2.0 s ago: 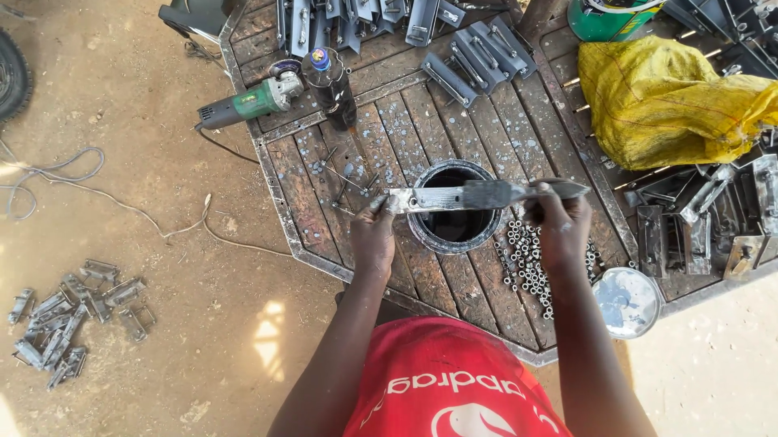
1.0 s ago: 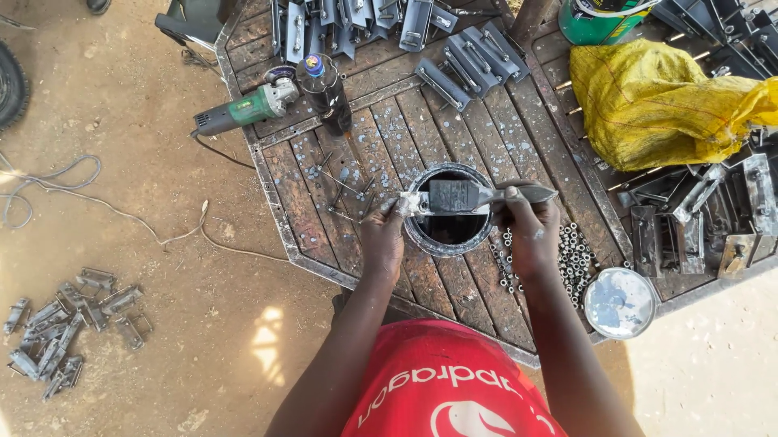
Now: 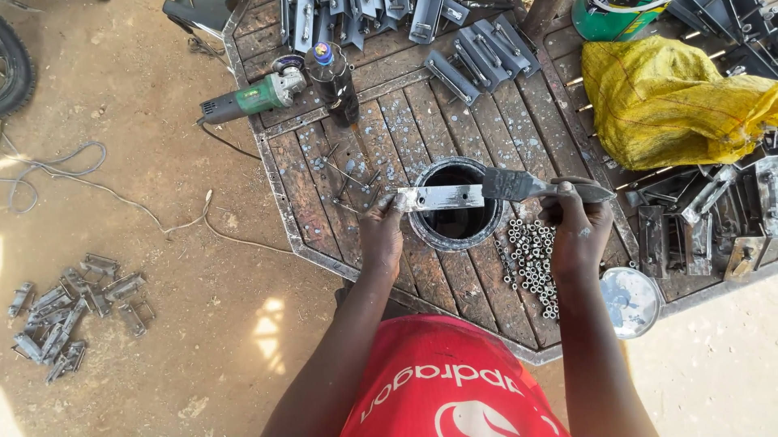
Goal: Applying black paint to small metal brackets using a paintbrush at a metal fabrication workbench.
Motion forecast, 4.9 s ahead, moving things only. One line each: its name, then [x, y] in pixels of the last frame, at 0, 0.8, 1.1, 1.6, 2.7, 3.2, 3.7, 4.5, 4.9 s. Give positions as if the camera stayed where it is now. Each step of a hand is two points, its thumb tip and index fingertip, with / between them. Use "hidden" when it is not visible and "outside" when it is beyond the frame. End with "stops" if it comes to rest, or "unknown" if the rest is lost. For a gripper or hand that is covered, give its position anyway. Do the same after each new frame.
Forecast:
paintbrush: [545, 188] [547, 199] [517, 201] [520, 183] [521, 167] [541, 175] [512, 163] [561, 197] [558, 160]
metal angle bracket with holes: [440, 198] [443, 206] [444, 202] [454, 207] [452, 195] [456, 195] [462, 199] [446, 193] [444, 208]
left hand: [402, 198]/[403, 195] [407, 202]/[405, 201] [414, 208]/[414, 203] [423, 218]/[423, 207] [417, 199]/[419, 191] [420, 199]/[422, 194] [427, 198]/[427, 194] [416, 193]/[417, 185] [445, 207]/[447, 194]
right hand: [564, 186]/[555, 183] [568, 198]/[562, 194] [536, 197]/[533, 196] [529, 173]/[528, 186] [547, 159]/[537, 163] [565, 172]/[558, 179] [536, 156]/[532, 159] [582, 196]/[578, 201] [590, 165]/[586, 170]

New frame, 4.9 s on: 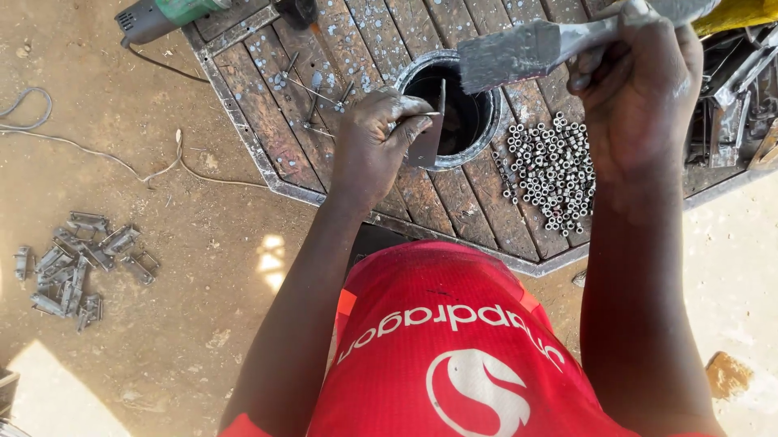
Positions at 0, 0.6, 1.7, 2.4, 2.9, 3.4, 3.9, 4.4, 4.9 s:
paintbrush: [577, 39] [572, 71] [564, 107] [557, 107] [533, 107] [437, 140] [387, 134] [492, 94] [464, 119]
metal angle bracket with holes: [428, 125] [410, 115] [370, 126] [320, 161] [316, 174] [354, 158] [343, 142] [412, 120] [416, 135]
left hand: [430, 123]/[430, 105] [382, 86]/[382, 97] [349, 114]/[362, 106] [294, 167]/[290, 151] [289, 186]/[285, 179] [322, 167]/[323, 166] [305, 153]/[309, 165] [369, 129]/[364, 143] [379, 138]/[378, 154]
right hand: [622, 42]/[616, 49] [609, 64]/[605, 76] [590, 101]/[585, 99] [579, 101]/[573, 100] [556, 99]/[548, 100] [454, 116]/[445, 124] [406, 111]/[402, 123] [516, 77]/[502, 92] [481, 104]/[471, 116]

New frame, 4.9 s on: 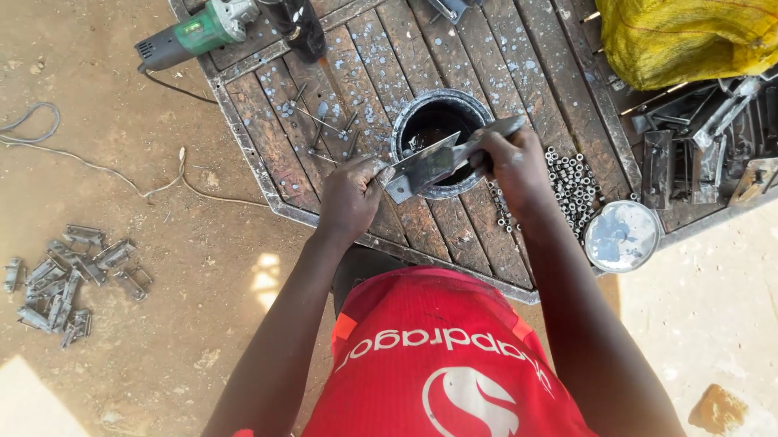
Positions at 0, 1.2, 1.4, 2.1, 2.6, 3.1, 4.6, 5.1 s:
paintbrush: [462, 153] [489, 159] [477, 165] [493, 155] [494, 138] [467, 144] [554, 109] [501, 112]
metal angle bracket with holes: [417, 165] [406, 187] [404, 187] [414, 174] [423, 161] [429, 157] [435, 140] [440, 140]
left hand: [381, 167]/[380, 182] [365, 193]/[359, 189] [365, 192]/[359, 191] [363, 179]/[365, 179] [375, 153]/[384, 161] [376, 146]/[385, 158] [385, 142]/[388, 146] [387, 125]/[395, 147]
right hand: [478, 140]/[469, 150] [500, 144]/[506, 155] [490, 154]/[483, 163] [510, 146]/[509, 149] [509, 132]/[498, 139] [489, 146]/[472, 147] [575, 111]/[560, 103] [521, 106]/[509, 111]

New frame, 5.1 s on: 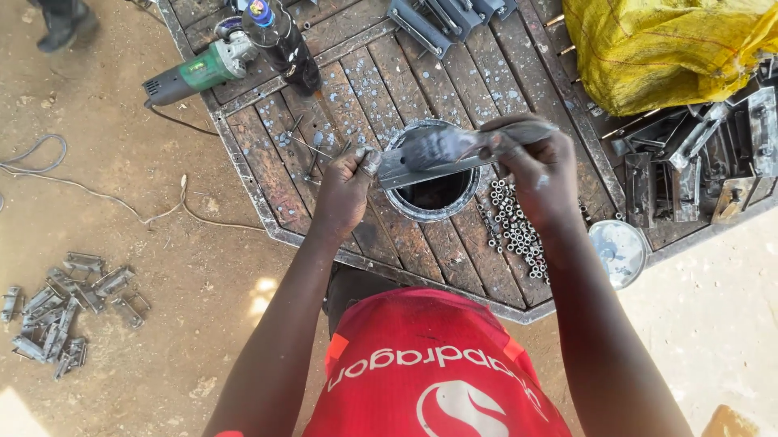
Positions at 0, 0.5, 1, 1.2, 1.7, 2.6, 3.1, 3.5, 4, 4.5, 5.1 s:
paintbrush: [477, 142] [547, 129] [533, 134] [532, 142] [541, 152] [550, 77] [474, 134] [560, 103] [458, 170] [452, 168] [444, 157]
metal angle bracket with holes: [425, 168] [422, 162] [420, 169] [410, 154] [375, 113] [413, 114] [440, 120] [409, 150] [383, 160] [389, 163] [385, 177]
left hand: [375, 155]/[383, 175] [362, 154]/[374, 160] [367, 162]/[373, 167] [352, 154]/[361, 158] [367, 181]/[364, 178] [398, 187]/[393, 187] [406, 173]/[403, 178] [377, 174]/[389, 192] [355, 188]/[363, 199] [367, 188]/[382, 199] [371, 180]/[370, 191]
right hand: [494, 137]/[484, 141] [565, 125]/[558, 126] [554, 133]/[538, 130] [549, 153]/[540, 147] [568, 164]/[560, 149] [581, 86]/[572, 75] [494, 119]/[485, 121] [581, 104]/[574, 100] [461, 198]/[452, 180] [412, 212]/[412, 202] [386, 182]/[395, 185]

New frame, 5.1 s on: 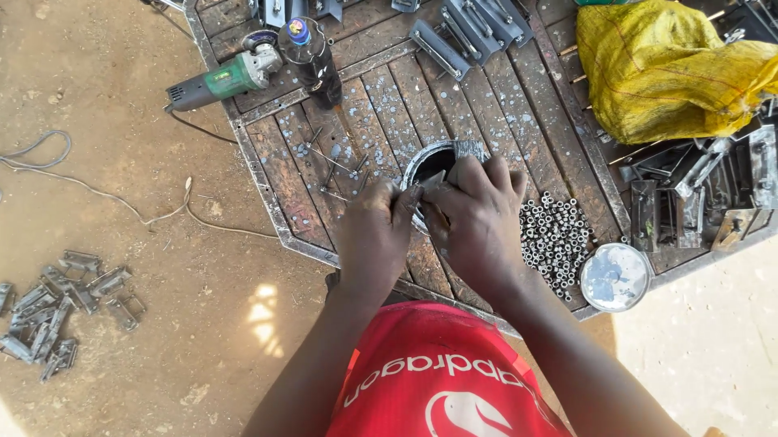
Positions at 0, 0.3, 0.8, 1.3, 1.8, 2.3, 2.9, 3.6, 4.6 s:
metal angle bracket with holes: [419, 192] [382, 195] [296, 228] [280, 230] [329, 198] [396, 186] [410, 197] [397, 247] [336, 202]
U-shaped double bolt: [336, 195] [336, 195] [336, 195] [338, 192] [368, 185] [421, 196] [415, 200] [379, 248] [339, 205]
left hand: [405, 194]/[402, 204] [387, 200]/[372, 194] [256, 211]/[261, 216] [239, 213]/[246, 215] [287, 174]/[296, 179] [361, 152]/[363, 161] [382, 161]/[384, 170] [395, 197]/[398, 205] [349, 203]/[379, 204]
right hand: [422, 198]/[431, 201] [393, 196]/[398, 189] [331, 192]/[328, 178] [339, 216]/[335, 193] [386, 193]/[377, 190] [444, 212]/[438, 202] [433, 212]/[438, 189] [424, 213]/[428, 221] [356, 210]/[357, 216]

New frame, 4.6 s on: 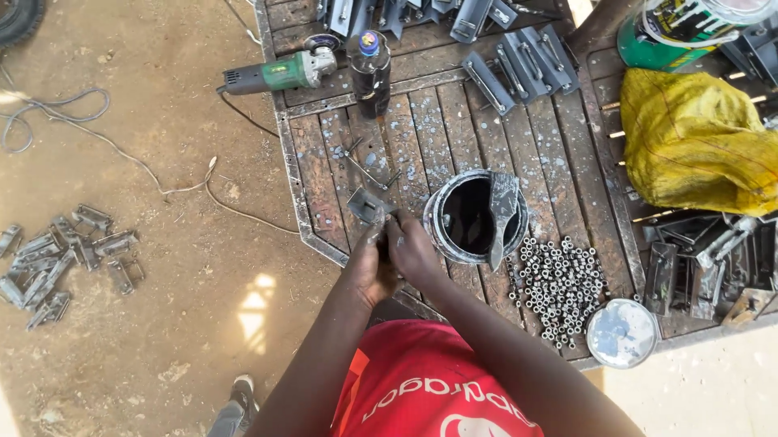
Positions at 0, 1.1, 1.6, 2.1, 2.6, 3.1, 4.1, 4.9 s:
paintbrush: [501, 218] [501, 218] [501, 218] [505, 204] [527, 219] [478, 213] [554, 227] [545, 224]
metal angle bracket with holes: [371, 210] [389, 208] [393, 205] [386, 199] [391, 207] [391, 207] [428, 205] [407, 200]
U-shaped double bolt: [372, 214] [390, 211] [394, 208] [387, 205] [378, 211] [375, 210] hidden [388, 202]
left hand: [385, 214]/[410, 220] [401, 222]/[393, 240] [409, 215]/[404, 231] [378, 215]/[375, 239] [393, 214]/[357, 225] [390, 211]/[353, 229] [415, 246]/[385, 197] [414, 212]/[364, 215]
right hand: [389, 222]/[387, 227] [397, 230]/[389, 228] [399, 230]/[390, 228] [496, 236]/[469, 230] [521, 229]/[515, 219] [478, 224]/[479, 211] [590, 225]/[573, 238] [565, 230]/[557, 225]

